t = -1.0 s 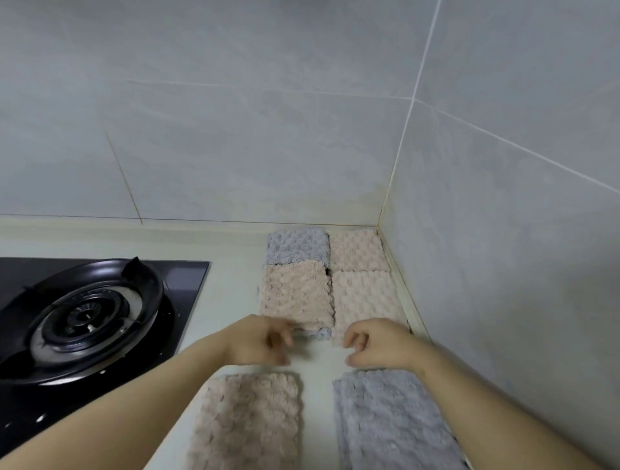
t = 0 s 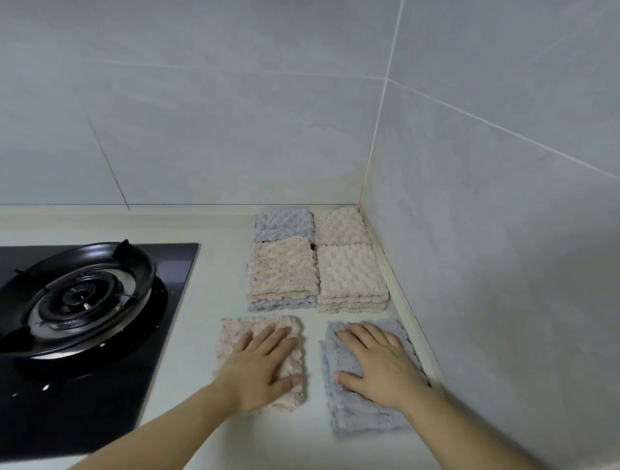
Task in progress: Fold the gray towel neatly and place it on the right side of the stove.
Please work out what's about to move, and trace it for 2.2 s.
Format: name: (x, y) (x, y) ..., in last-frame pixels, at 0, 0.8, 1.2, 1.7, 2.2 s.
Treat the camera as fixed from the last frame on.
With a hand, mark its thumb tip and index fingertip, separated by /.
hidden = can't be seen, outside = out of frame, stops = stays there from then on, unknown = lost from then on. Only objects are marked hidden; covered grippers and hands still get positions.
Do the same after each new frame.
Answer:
folded pink towel: (260, 362) (263, 359) (265, 358) (288, 342) (287, 346)
folded gray towel: (373, 375) (368, 351) (365, 340) stops
left hand: (300, 378)/(300, 330) (305, 368)/(312, 346) (300, 373)/(291, 327) (308, 344)/(308, 311) (314, 312)/(307, 279)
right hand: (329, 369)/(335, 323) (351, 413)/(345, 362) (341, 396)/(326, 333) (343, 332)/(338, 304) (323, 310)/(330, 279)

